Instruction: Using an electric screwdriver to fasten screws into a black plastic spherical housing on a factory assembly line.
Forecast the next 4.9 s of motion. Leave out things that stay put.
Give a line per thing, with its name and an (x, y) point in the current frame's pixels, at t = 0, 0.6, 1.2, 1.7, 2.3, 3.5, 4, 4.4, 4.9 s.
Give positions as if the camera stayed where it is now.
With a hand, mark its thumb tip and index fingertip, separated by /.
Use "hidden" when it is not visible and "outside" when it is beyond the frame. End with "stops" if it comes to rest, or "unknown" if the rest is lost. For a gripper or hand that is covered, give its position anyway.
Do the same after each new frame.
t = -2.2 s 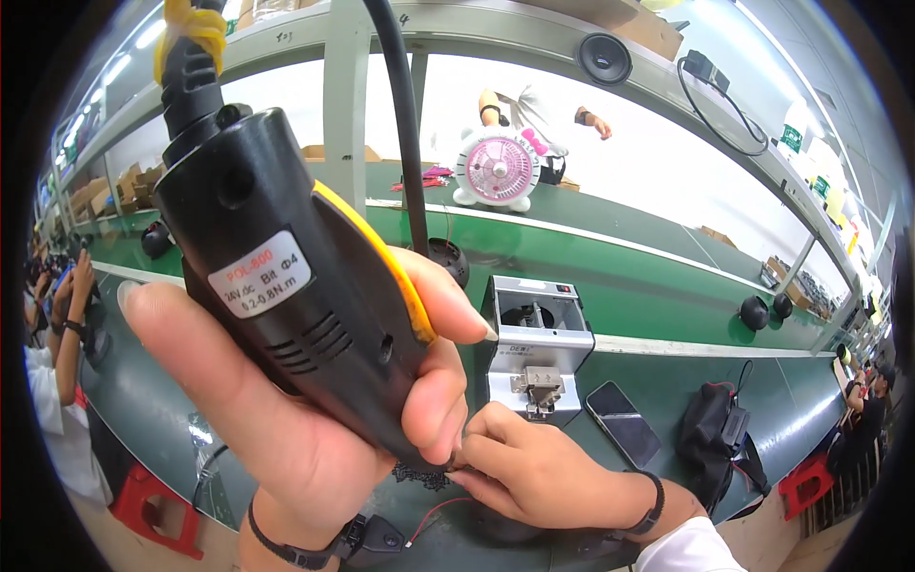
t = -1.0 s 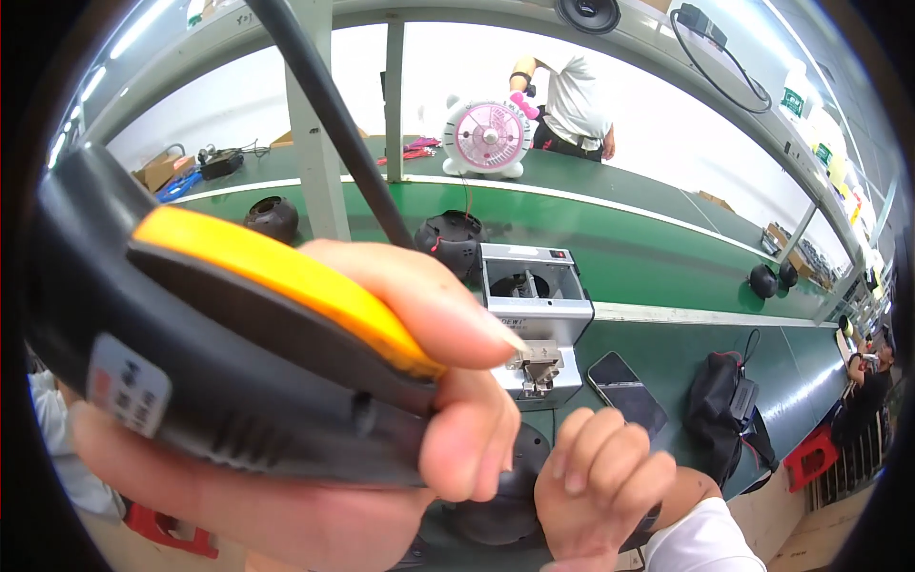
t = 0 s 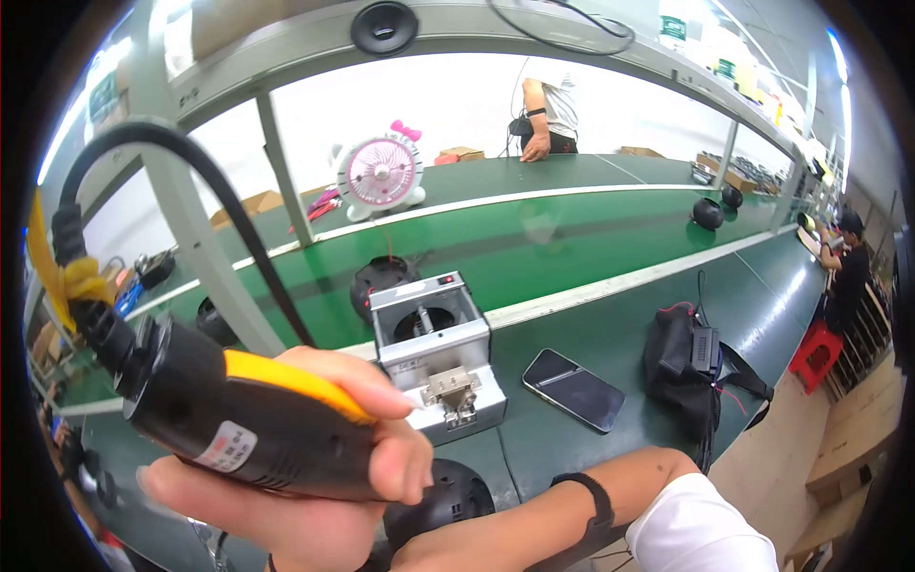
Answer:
black and yellow electric screwdriver: (265, 422) (279, 386) (379, 405) (502, 352) (462, 373) (208, 384) (153, 427) (140, 440) (139, 426)
left hand: (128, 475)/(364, 390) (121, 414)/(345, 344) (252, 462)/(442, 405) (404, 396)/(555, 383) (360, 444)/(525, 378) (130, 414)/(262, 358) (78, 443)/(168, 383) (75, 456)/(149, 390) (69, 446)/(171, 350)
right hand: outside outside outside outside outside (396, 491)/(378, 447) (380, 494)/(380, 483) (377, 493)/(375, 481) (400, 480)/(373, 442)

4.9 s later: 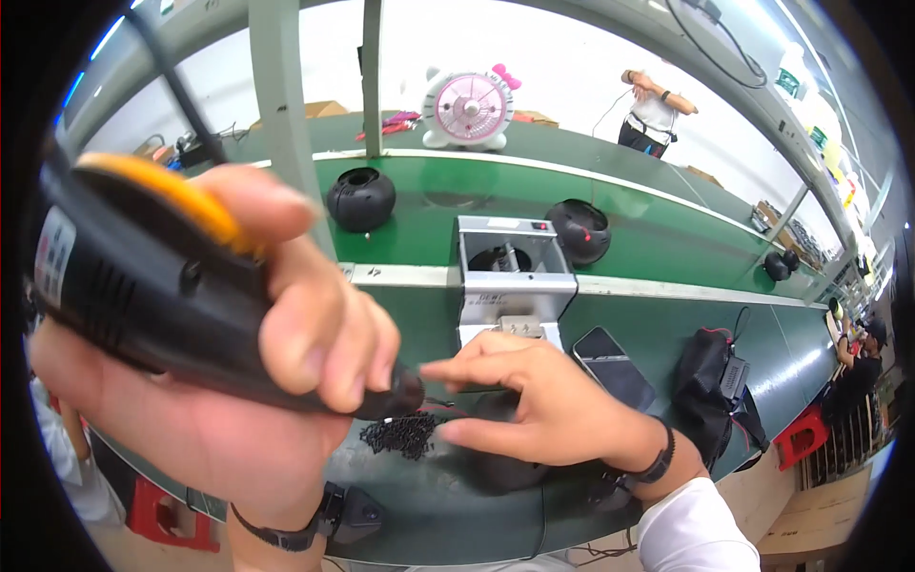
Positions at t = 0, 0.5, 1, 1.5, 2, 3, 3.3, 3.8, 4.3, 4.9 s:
black and yellow electric screwdriver: (186, 293) (309, 305) (359, 305) (422, 371) (411, 415) (406, 330) (438, 328) (251, 303) (243, 313) (243, 331)
black spherical housing with red wire: (503, 450) (525, 450) (514, 454) (511, 474) (530, 479) (560, 467) stops
left hand: (45, 313)/(285, 191) (105, 394)/(445, 291) (156, 368)/(458, 286) (308, 411)/(483, 362) (403, 512)/(473, 391) (379, 328)/(458, 319) (415, 331)/(472, 320) (118, 337)/(333, 243) (108, 348)/(317, 253) (105, 361)/(281, 254)
right hand: (459, 425)/(437, 377) (509, 403)/(497, 388) (504, 399)/(477, 388) (482, 422)/(480, 421) (480, 435)/(489, 435) (505, 435)/(489, 415) (505, 420)/(494, 408) (455, 436)/(452, 419) (445, 437)/(448, 424) (438, 442)/(450, 427)

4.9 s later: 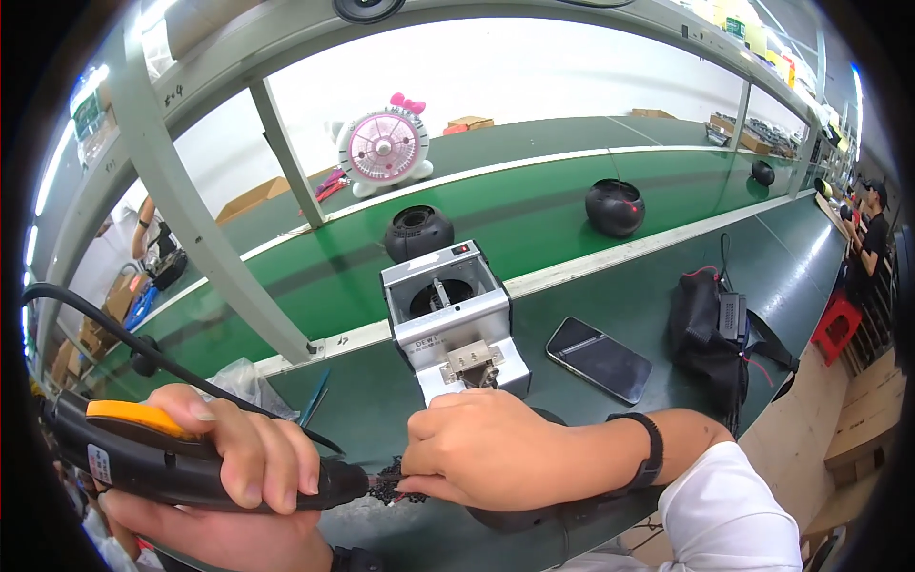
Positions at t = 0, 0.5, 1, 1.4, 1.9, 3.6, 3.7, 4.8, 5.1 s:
black and yellow electric screwdriver: (179, 458) (205, 486) (358, 538) (470, 485) (525, 460) (417, 374) stops
black spherical housing with red wire: (518, 503) (518, 503) (518, 503) hidden hidden (272, 525) (248, 498) (279, 311) (279, 311)
left hand: (113, 493)/(183, 399) (123, 480)/(226, 430) outside/(454, 487) outside/(537, 454) (478, 561)/(548, 479) (293, 571)/(255, 473) (270, 538)/(232, 447) (345, 556)/(312, 536) (453, 510)/(421, 484)
right hand: (412, 489)/(422, 471) (415, 442)/(402, 428) (399, 467)/(402, 446) (436, 473)/(442, 462) (421, 460)/(429, 442) (635, 214)/(652, 173) (632, 215)/(646, 176) (407, 477)/(403, 472) (445, 543)/(456, 517)

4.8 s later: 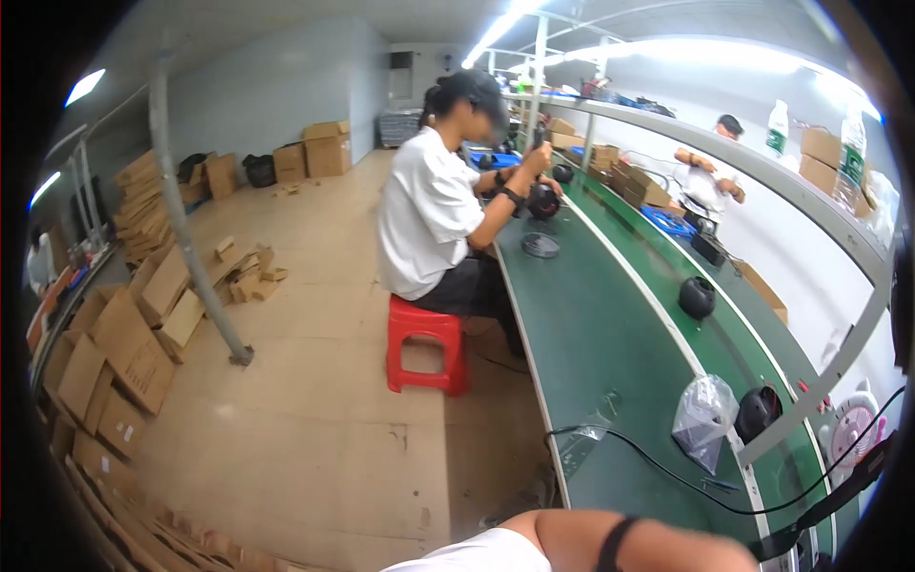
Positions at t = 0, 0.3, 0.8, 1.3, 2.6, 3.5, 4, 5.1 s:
left hand: outside/(738, 558) outside unknown
right hand: outside/(685, 569) outside outside outside outside/(669, 568) outside outside (710, 549)/(711, 540)

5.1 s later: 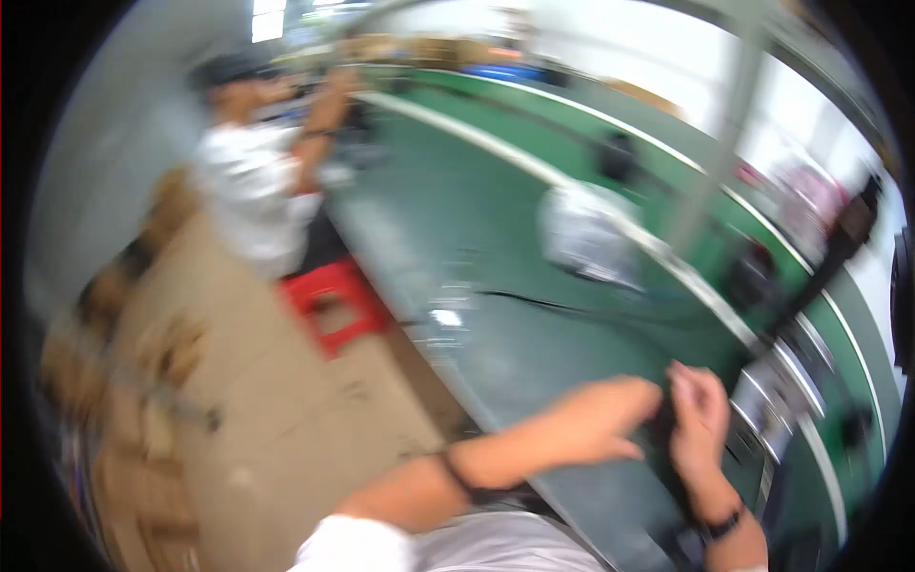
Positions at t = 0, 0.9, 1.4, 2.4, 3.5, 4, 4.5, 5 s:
left hand: (636, 455)/(653, 404) (614, 403)/(604, 377) unknown
right hand: (681, 386)/(678, 375) (626, 457)/(647, 403) (633, 443)/(647, 434) (640, 446)/(653, 436) unknown

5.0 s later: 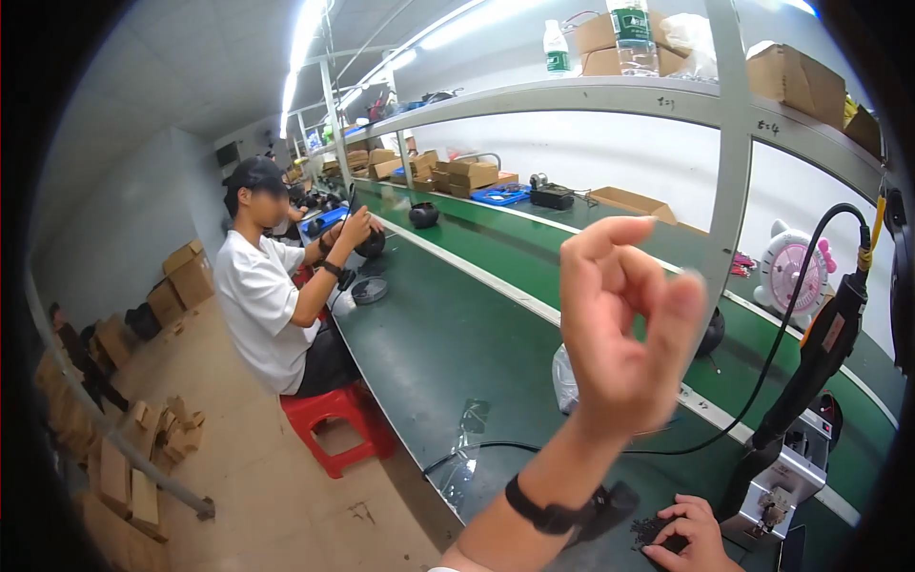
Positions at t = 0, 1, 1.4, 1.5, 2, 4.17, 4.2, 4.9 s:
left hand: (683, 278)/(627, 216) (562, 327)/(547, 335) (570, 327)/(558, 337) (567, 328)/(556, 338) (556, 329)/(546, 339) (565, 328)/(553, 340) stops
right hand: (653, 550)/(666, 540) (661, 535)/(673, 529) (663, 537)/(678, 524) (657, 542)/(672, 526) (641, 548)/(655, 538) (659, 535)/(662, 528) stops

